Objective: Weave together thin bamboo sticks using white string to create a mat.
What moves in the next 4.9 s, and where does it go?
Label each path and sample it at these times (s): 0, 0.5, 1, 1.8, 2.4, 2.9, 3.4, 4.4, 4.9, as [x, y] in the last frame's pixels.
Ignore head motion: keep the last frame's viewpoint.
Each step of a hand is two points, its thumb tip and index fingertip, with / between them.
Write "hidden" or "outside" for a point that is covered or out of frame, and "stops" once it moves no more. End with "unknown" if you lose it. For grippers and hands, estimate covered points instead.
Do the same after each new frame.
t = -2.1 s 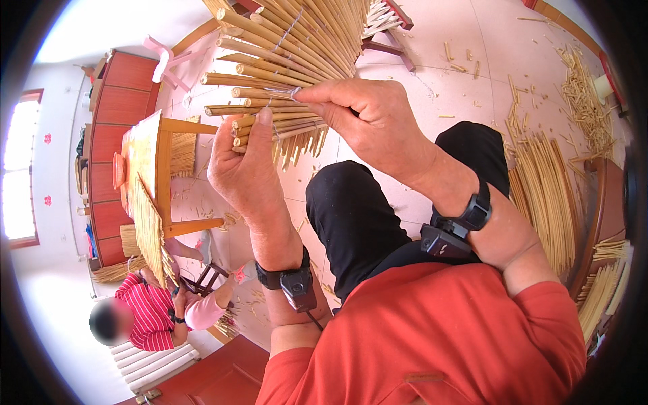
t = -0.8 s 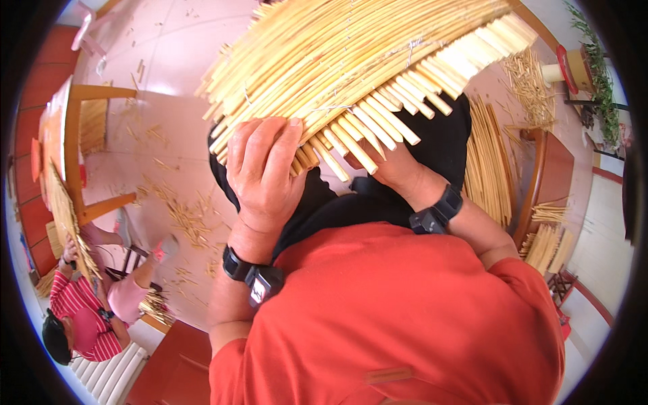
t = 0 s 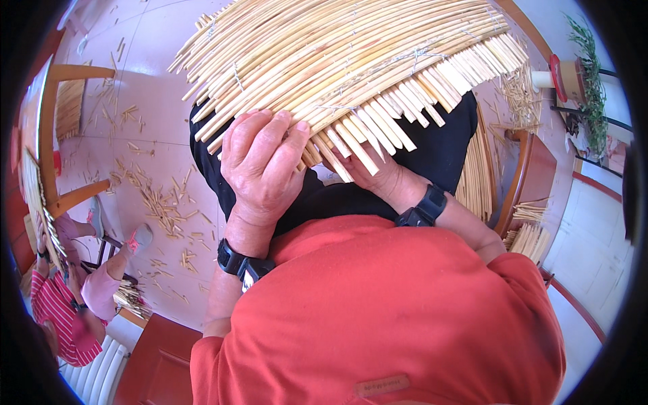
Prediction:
bamboo stick mat: [337, 59] [345, 55] [353, 50] [349, 55] [325, 40] [306, 49] [304, 53] [306, 51] [307, 57]
needle with white string: hidden hidden hidden hidden [319, 119] [320, 59] [350, 21] [342, 100] [342, 109]
left hand: [293, 140]/[301, 126] [294, 141]/[303, 125] [293, 143]/[306, 126] [266, 191]/[262, 174] [302, 118]/[317, 106] [301, 117]/[306, 98] [299, 119]/[302, 99] [277, 122]/[296, 108] [281, 123]/[293, 102]
right hand: [340, 124]/[320, 121] [326, 143]/[315, 119] [315, 141]/[311, 125] [418, 163]/[410, 160] [326, 118]/[333, 111] [332, 18]/[326, 39] [351, 7]/[341, 22] [345, 91]/[341, 89] [352, 98]/[353, 103]

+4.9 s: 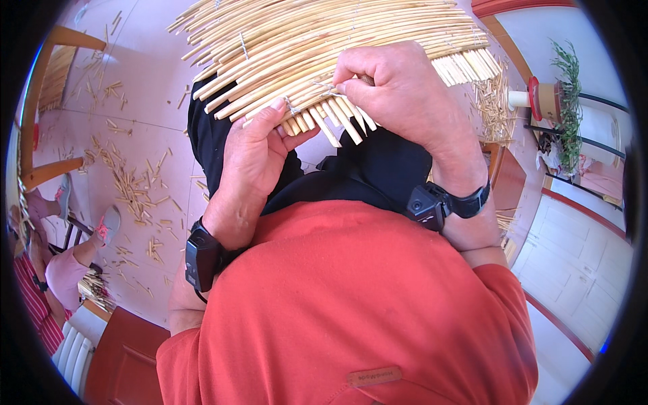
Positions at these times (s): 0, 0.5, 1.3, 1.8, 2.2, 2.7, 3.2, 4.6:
bamboo stick mat: [319, 38] [318, 41] [319, 38] [316, 33] [312, 34] [308, 33] [310, 34] [361, 30]
left hand: [279, 98]/[290, 83] [280, 99]/[289, 83] [281, 99]/[291, 85] [284, 99]/[291, 88] [284, 97]/[295, 87] [287, 98]/[296, 86] [286, 98]/[296, 87] [215, 219]/[212, 218]
right hand: [352, 80]/[352, 85] [346, 80]/[346, 80] [344, 72]/[347, 74] [329, 87]/[328, 84] [332, 79]/[328, 74] [325, 84]/[321, 79] [321, 92]/[326, 85] [388, 213]/[381, 205]

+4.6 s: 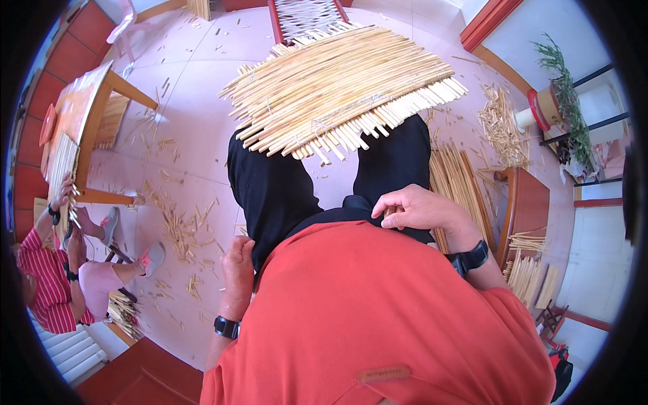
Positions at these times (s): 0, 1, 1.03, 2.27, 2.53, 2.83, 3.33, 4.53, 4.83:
bamboo stick mat: [339, 89] [325, 82] [324, 82] [336, 89] [325, 96] stops
left hand: [252, 242]/[249, 242] [291, 143]/[309, 140] [292, 143]/[309, 140] [297, 144]/[312, 138] [266, 163]/[283, 161] [218, 207]/[224, 210] [228, 206]/[234, 213] [233, 234]/[244, 240] [238, 241]/[250, 248]
right hand: [384, 220]/[380, 217] [323, 119]/[319, 120] [324, 119]/[320, 120] [314, 149]/[315, 139] [339, 105]/[332, 94] [438, 193]/[436, 193] [384, 260]/[385, 257] [416, 218]/[413, 213] [418, 147]/[430, 135]

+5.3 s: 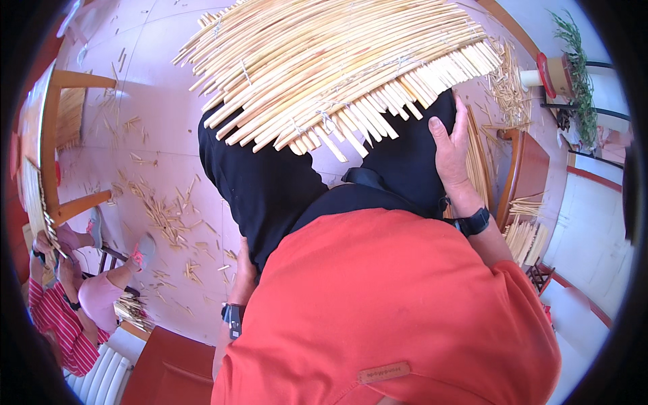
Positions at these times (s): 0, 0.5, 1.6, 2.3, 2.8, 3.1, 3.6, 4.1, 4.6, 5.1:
bamboo stick mat: [329, 63] [329, 63] [329, 63] [334, 58] [329, 66] [337, 66] [341, 66] [340, 63] [347, 55] [365, 30]
left hand: [239, 231]/[254, 233] [240, 223]/[257, 227] [250, 186]/[270, 191] [271, 127]/[300, 127] [280, 128]/[299, 120] [293, 120]/[313, 115] [301, 114]/[325, 115] [298, 112]/[315, 105] [292, 151]/[289, 117] [291, 107]/[307, 75]
right hand: [431, 117]/[454, 94] [433, 116]/[455, 93] [418, 145]/[420, 135] [321, 105]/[302, 116] [352, 124]/[330, 131] [355, 113]/[333, 119] [362, 95]/[341, 98] [355, 88]/[332, 94] [343, 108]/[331, 112] [379, 104]/[365, 94]

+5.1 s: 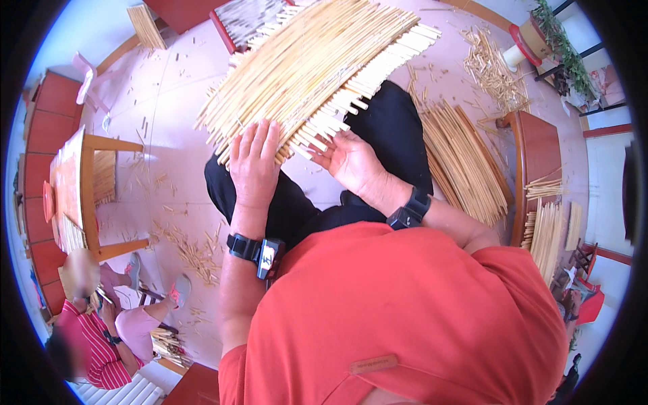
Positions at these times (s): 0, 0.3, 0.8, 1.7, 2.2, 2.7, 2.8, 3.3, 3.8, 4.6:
bamboo stick mat: [314, 73] [242, 33] [247, 36] [302, 53] [287, 58] [288, 70] [288, 69] [272, 57] [280, 108] [266, 114]
needle with white string: hidden [262, 106] hidden hidden [269, 97] [269, 97] [269, 97] [269, 97] [269, 97] [296, 160]
orange-handled scissors: hidden hidden hidden hidden hidden hidden hidden [348, 56] [302, 143] [302, 159]
left hand: [270, 148]/[273, 122] [213, 117]/[201, 107] [209, 104]/[218, 95] [249, 117]/[267, 117] [263, 124]/[275, 122] [268, 132]/[275, 131] [270, 129]/[277, 127] [263, 102]/[277, 104] [287, 160]/[300, 157] [283, 153]/[291, 153]
right hand: [335, 129]/[323, 124] [292, 108]/[276, 108] [401, 130]/[391, 128] [418, 184]/[415, 179] [417, 202]/[416, 199] [423, 188]/[424, 182] [428, 170]/[430, 163] [335, 70]/[338, 44] [311, 146]/[299, 135] [307, 164]/[295, 148]

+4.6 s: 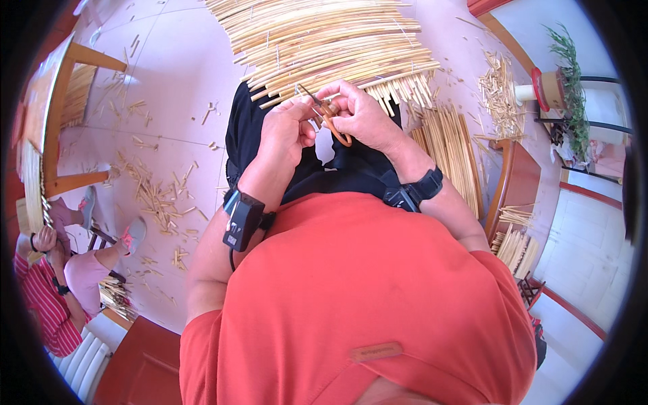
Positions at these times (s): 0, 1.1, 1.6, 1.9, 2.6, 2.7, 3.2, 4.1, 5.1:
bamboo stick mat: [324, 43] [324, 43] [324, 43] [324, 43] [324, 43] [324, 43] [324, 43] [324, 43] outside
needle with white string: [310, 113] [293, 145] [292, 139] [293, 136] [291, 134] [289, 135] [252, 188] hidden hidden
orange-handled scissors: [326, 114] [331, 118] [335, 120] [320, 123] [315, 123] [322, 127] hidden hidden hidden
left hand: [304, 101]/[312, 104] [283, 117]/[290, 119] [285, 121]/[292, 119] [288, 119]/[294, 122] [288, 121]/[294, 128] [284, 125]/[289, 132] [237, 170]/[240, 167] [279, 127]/[283, 136] [259, 148]/[245, 115]
right hand: [330, 121]/[320, 100] [330, 113]/[314, 116] [335, 104]/[320, 127] [308, 120]/[310, 136] [303, 120]/[308, 131] [308, 126]/[312, 136] [425, 172]/[424, 172] [336, 147]/[337, 153] [409, 6]/[395, 4]

